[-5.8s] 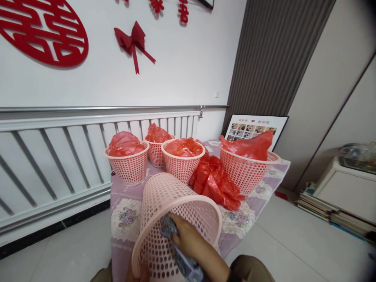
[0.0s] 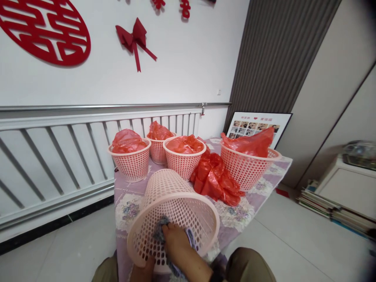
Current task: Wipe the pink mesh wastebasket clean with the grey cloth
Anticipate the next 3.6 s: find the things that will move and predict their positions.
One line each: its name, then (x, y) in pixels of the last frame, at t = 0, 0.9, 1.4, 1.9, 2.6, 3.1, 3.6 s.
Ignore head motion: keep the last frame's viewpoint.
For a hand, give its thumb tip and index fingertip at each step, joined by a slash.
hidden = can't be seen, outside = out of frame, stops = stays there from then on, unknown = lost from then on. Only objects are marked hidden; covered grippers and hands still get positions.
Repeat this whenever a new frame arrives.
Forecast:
empty pink mesh wastebasket: hidden (183, 219) (184, 218) (175, 221) (176, 217) (177, 212) (180, 213)
grey cloth: (167, 237) (173, 223) (172, 241) (170, 260) (173, 229) (172, 232) (172, 234)
right hand: (169, 241)/(162, 232) (164, 204)/(163, 192) unknown

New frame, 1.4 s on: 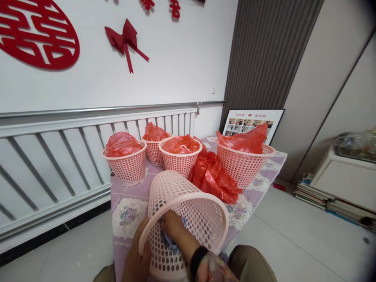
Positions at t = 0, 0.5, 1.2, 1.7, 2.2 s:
empty pink mesh wastebasket: (182, 219) (174, 223) (173, 220) (174, 215) (177, 216)
grey cloth: (171, 244) (170, 264) (172, 232) (171, 234) (171, 237)
left hand: (142, 240)/(146, 220) (133, 244)/(130, 228) (171, 196)/(179, 184) (176, 198)/(182, 188) (180, 198)/(184, 187)

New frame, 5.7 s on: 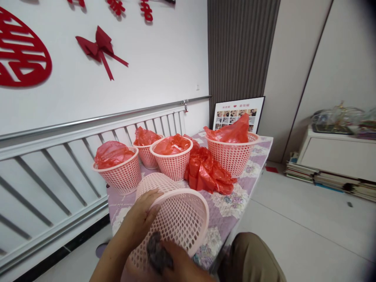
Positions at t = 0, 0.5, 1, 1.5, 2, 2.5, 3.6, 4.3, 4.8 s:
empty pink mesh wastebasket: (166, 221) (165, 221) (162, 224) (157, 228) (163, 224) (164, 223) (155, 232) stops
grey cloth: (157, 252) (157, 248) (156, 244) (151, 266) (163, 216) (162, 213) (164, 258) (155, 249) (148, 242)
left hand: (159, 204)/(162, 194) (158, 204)/(162, 194) (152, 208)/(156, 197) (129, 223)/(133, 209) (131, 242)/(129, 225) (131, 244)/(130, 227) (154, 208)/(154, 193) (154, 210)/(158, 197) (152, 210)/(155, 197)

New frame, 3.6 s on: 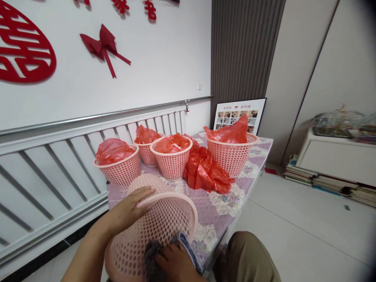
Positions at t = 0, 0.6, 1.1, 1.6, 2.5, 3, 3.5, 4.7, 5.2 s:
empty pink mesh wastebasket: (153, 226) (154, 225) (152, 225) (151, 226) (178, 212) (178, 215) (178, 215) (173, 216) (183, 212)
grey cloth: (162, 252) (153, 243) (146, 236) (156, 257) (174, 205) (167, 234) (168, 223) hidden (171, 212)
left hand: (153, 203)/(154, 189) (152, 205)/(157, 193) (151, 205)/(155, 193) (137, 210)/(150, 196) (150, 213)/(160, 201) (149, 216)/(158, 201) (146, 220)/(150, 205) (138, 235)/(134, 225) (153, 208)/(155, 194)

